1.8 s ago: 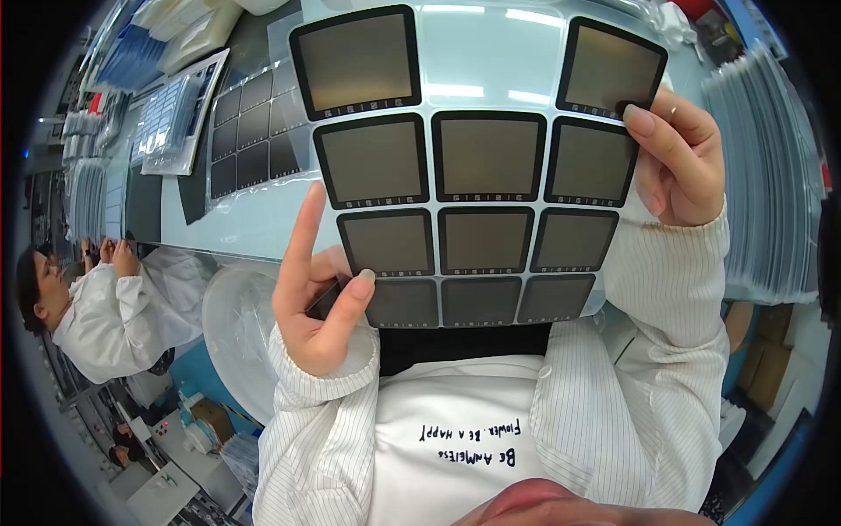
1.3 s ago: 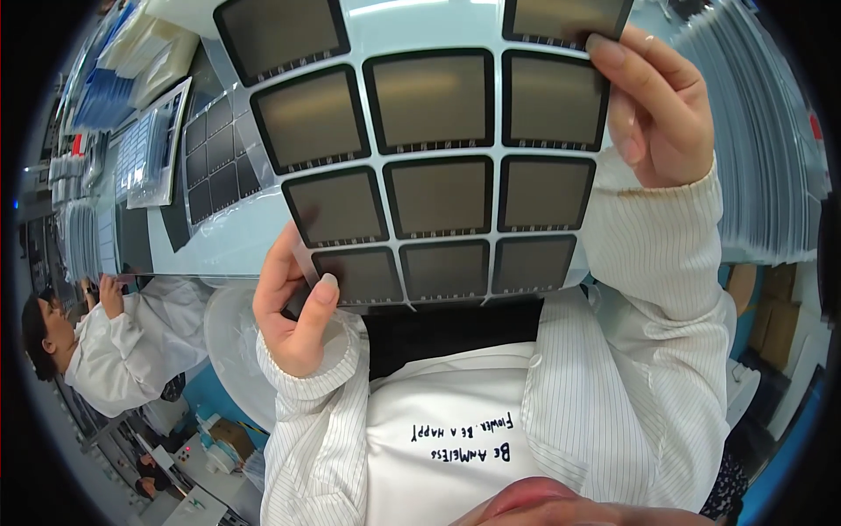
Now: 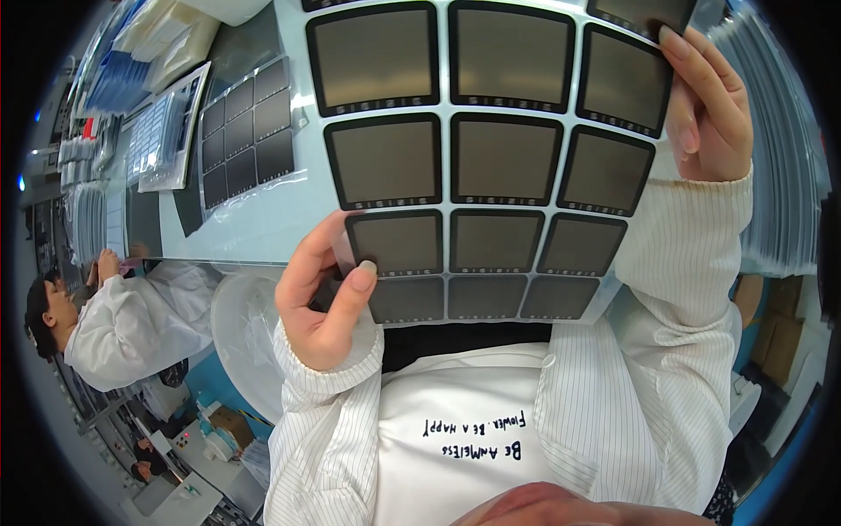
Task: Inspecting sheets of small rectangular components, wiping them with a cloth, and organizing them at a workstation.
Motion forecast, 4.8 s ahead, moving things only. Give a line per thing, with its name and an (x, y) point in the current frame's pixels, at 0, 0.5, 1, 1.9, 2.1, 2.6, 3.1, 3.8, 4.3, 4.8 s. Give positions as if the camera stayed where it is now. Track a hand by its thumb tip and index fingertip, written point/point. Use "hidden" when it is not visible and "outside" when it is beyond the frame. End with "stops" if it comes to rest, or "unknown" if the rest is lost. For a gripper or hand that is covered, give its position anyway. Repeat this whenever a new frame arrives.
clear sheet of dark rectangular panels: (506, 158) (542, 94) (542, 84) (477, 66) (481, 63) (529, 58) (496, 103) (484, 124) stops
dark rectangular panel: (325, 292) (320, 294) (317, 286) (280, 295) (284, 295) (309, 300) (328, 302) (332, 313) stops
dark rectangular panel: (485, 297) (488, 264) (492, 259) (463, 248) (470, 241) (508, 252) (498, 254) (486, 269) (482, 273) (490, 271)
dark rectangular panel: (407, 299) (397, 257) (399, 252) (350, 248) (353, 244) (400, 245) (408, 247) (401, 262) (397, 265) (406, 264)
left hand: (361, 273)/(336, 210) (364, 265)/(333, 192) (352, 262)/(336, 196) (293, 257)/(268, 187) (299, 258)/(270, 184) (348, 271)/(323, 186) (353, 270)/(354, 202) (353, 278)/(356, 218) (350, 285)/(347, 219) (351, 286)/(354, 220)
right hand: (696, 61)/(664, 22) (723, 61)/(694, 25) (716, 24)/(687, 16) unknown

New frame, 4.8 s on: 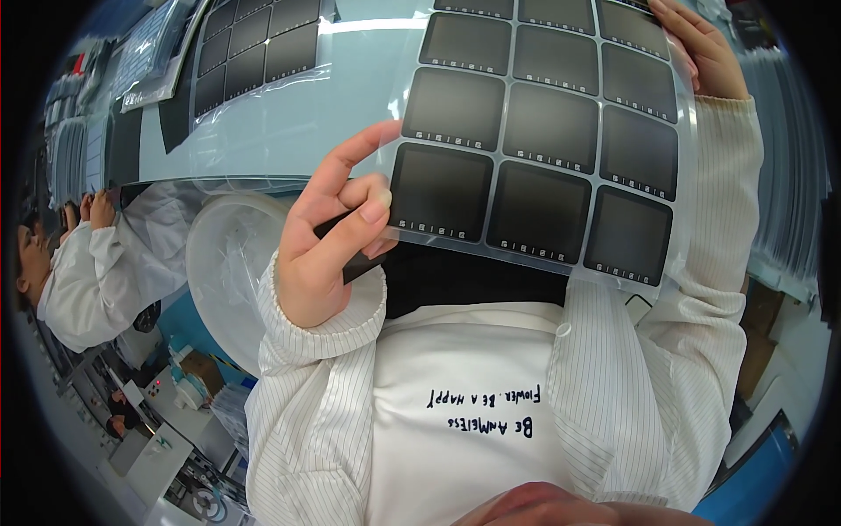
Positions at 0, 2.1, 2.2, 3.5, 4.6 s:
clear sheet of dark rectangular panels: (556, 60) (538, 76) (539, 76) (526, 125) (538, 177)
dark rectangular panel: (346, 245) (392, 208) (383, 219) hidden hidden
dark rectangular panel: (539, 212) (407, 209) (398, 221) hidden hidden
dark rectangular panel: (442, 192) (454, 183) (451, 184) (410, 228) (410, 258)
left hand: (380, 206)/(386, 131) (386, 189)/(393, 209) (368, 195)/(385, 214) (439, 254)/(384, 239) (455, 272)/(437, 251)
right hand: outside/(644, 2) (606, 227)/(607, 184) (604, 231)/(607, 184) (547, 283)/(535, 224) (528, 332)/(492, 326)

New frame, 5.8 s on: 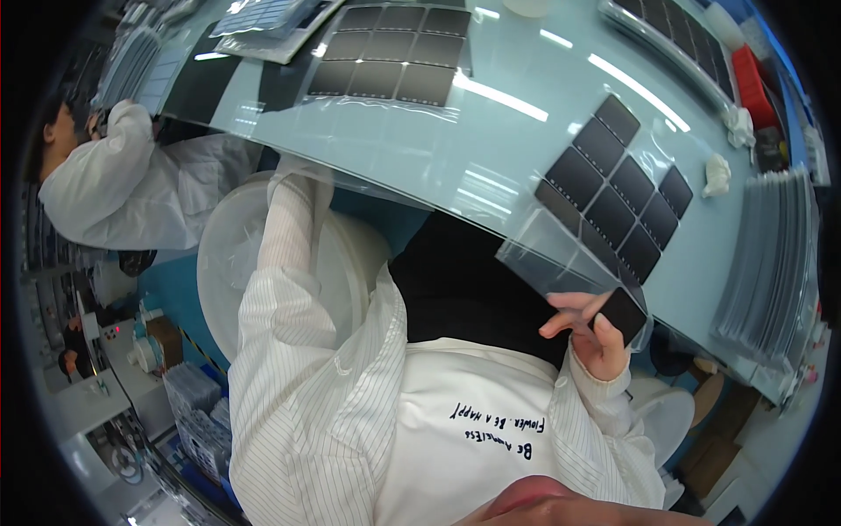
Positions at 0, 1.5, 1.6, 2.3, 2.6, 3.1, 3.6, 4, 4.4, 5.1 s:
clear sheet of dark rectangular panels: (610, 217) (596, 189) (596, 189) (585, 204) (586, 222) (585, 230) (589, 227) (597, 151) stops
partly filled clear sheet of dark panels: (374, 79) (374, 79) (374, 79) (374, 79) (374, 79) (374, 79) (374, 79) (374, 79) (374, 79) (360, 94)
dark rectangular panel: (330, 79) (330, 79) (330, 79) (330, 79) (330, 79) (330, 79) (330, 79) (330, 79) (330, 79) (313, 92)
dark rectangular panel: (374, 79) (374, 79) (374, 79) (374, 79) (374, 79) (374, 79) (374, 79) (374, 79) (374, 79) (361, 93)
left hand: (319, 128)/(346, 133) (489, 233)/(491, 185) (488, 233)/(491, 185) (471, 250)/(480, 197) (459, 268)/(471, 214) (451, 276)/(465, 219) (452, 273)/(467, 220) (476, 205)/(485, 148) (347, 133)/(322, 102) (297, 125)/(275, 99)
right hand: (603, 319)/(584, 313) (631, 322)/(649, 277) (631, 322)/(651, 276) (654, 262)/(664, 228) (663, 273)/(677, 237) (659, 289)/(680, 252) (662, 287)/(687, 247) (672, 205)/(684, 171) (674, 199)/(677, 179) (748, 268)/(749, 248)

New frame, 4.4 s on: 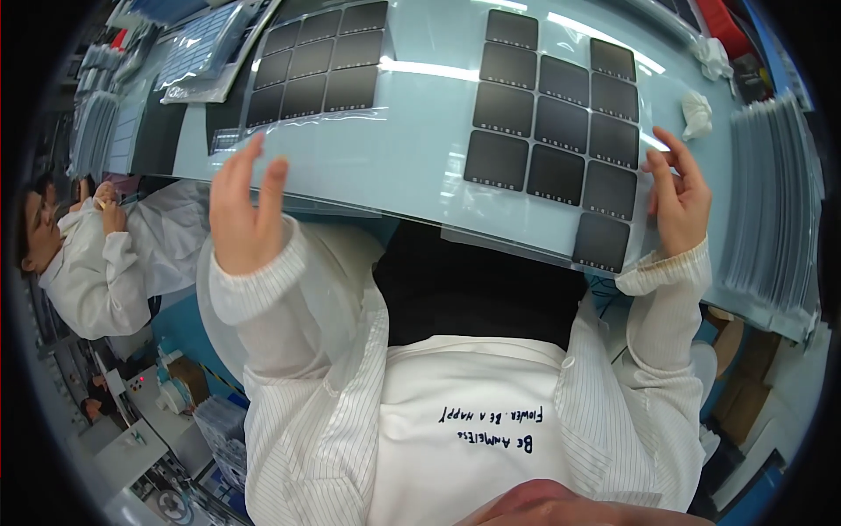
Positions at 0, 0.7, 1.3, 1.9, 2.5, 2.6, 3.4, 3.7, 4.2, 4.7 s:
partly filled clear sheet of dark panels: (304, 95) (308, 111) (319, 181) (265, 261) (330, 286) (298, 264) (339, 210) (332, 268) (349, 285) (334, 276)
dark rectangular panel: (264, 105) (259, 122) (246, 200) (221, 265) outside outside (550, 36) (556, 39) stops
dark rectangular panel: (304, 96) (307, 110) (318, 185) (322, 227) (331, 292) (297, 264) (314, 250) (322, 244) (362, 216) (693, 58)
dark rectangular panel: (350, 89) (356, 99) (382, 188) (390, 244) (404, 330) (375, 325) (398, 268) (409, 240) (425, 269) (436, 290)
left hand: (288, 162)/(262, 136) (250, 160)/(227, 137) (248, 247)/(256, 222) (250, 302)/(257, 280) (219, 296)/(230, 270) (197, 282)/(207, 259) (194, 250)/(194, 198) (220, 324)/(216, 279) (301, 333)/(307, 303) (247, 335)/(233, 288)
right hand: (654, 155)/(655, 132) (748, 220)/(746, 197) (335, 245)/(317, 196) (265, 278)/(268, 266) unknown

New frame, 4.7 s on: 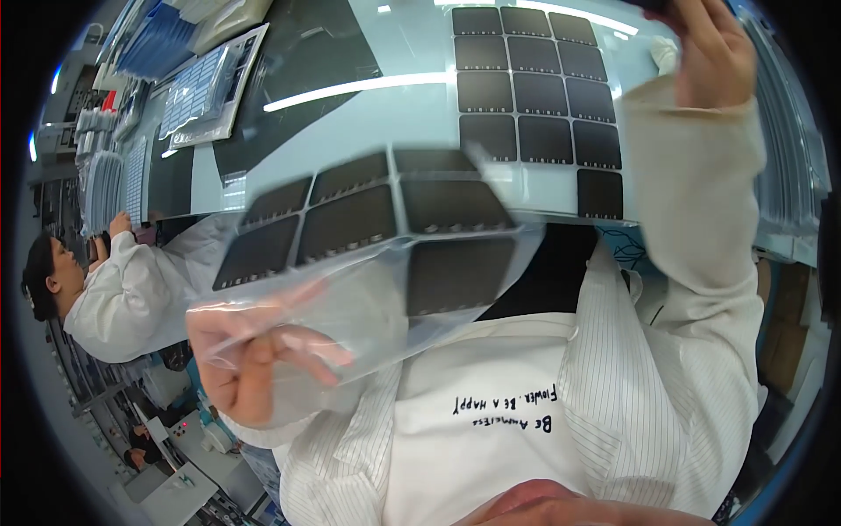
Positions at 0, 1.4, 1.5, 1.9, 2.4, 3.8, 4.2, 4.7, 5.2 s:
clear sheet of dark rectangular panels: (539, 95) (539, 95) (539, 95) (539, 95) (539, 95) (539, 95) (558, 100) (562, 99) (551, 127)
partly filled clear sheet of dark panels: (357, 276) (388, 310) (369, 316) (380, 327) (315, 313) (307, 71) (310, 81) stops
dark rectangular panel: (524, 22) (524, 22) (524, 22) (524, 22) (524, 22) (524, 22) (533, 20) (532, 27) (530, 47)
dark rectangular panel: (653, 7) (564, 198) (564, 198) (564, 198) (564, 198) (564, 198) (570, 201) (578, 188) (554, 224)
dark rectangular panel: (459, 274) (486, 299) (471, 305) (493, 311) (677, 161) (493, 199) (492, 195) (483, 203) (471, 236)
left hand: (279, 346)/(260, 297) (320, 412)/(226, 295) (318, 409)/(239, 305) (283, 369)/(320, 330) (230, 382)/(195, 310) (202, 82)/(196, 37) (273, 143)/(229, 117) (289, 136)/(288, 124) (434, 181)/(459, 143)
right hand: outside (501, 342)/(480, 244) (485, 341)/(460, 256) (495, 352)/(495, 247) (682, 195)/(654, 102) (517, 307)/(518, 284) (584, 229)/(557, 243) (581, 238)/(554, 256) (559, 275)/(547, 282)

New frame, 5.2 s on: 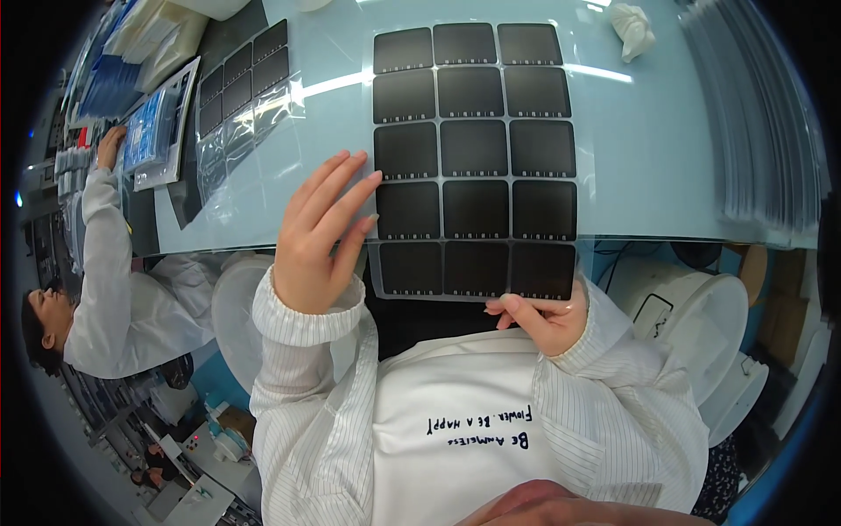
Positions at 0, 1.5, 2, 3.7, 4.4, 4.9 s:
clear sheet of dark rectangular panels: hidden outside outside outside outside (359, 243)
left hand: (361, 219)/(377, 179) (381, 195)/(385, 152) (384, 187)/(386, 147) (407, 177)/(401, 140) (416, 179)/(406, 146) (216, 155)/(332, 109)

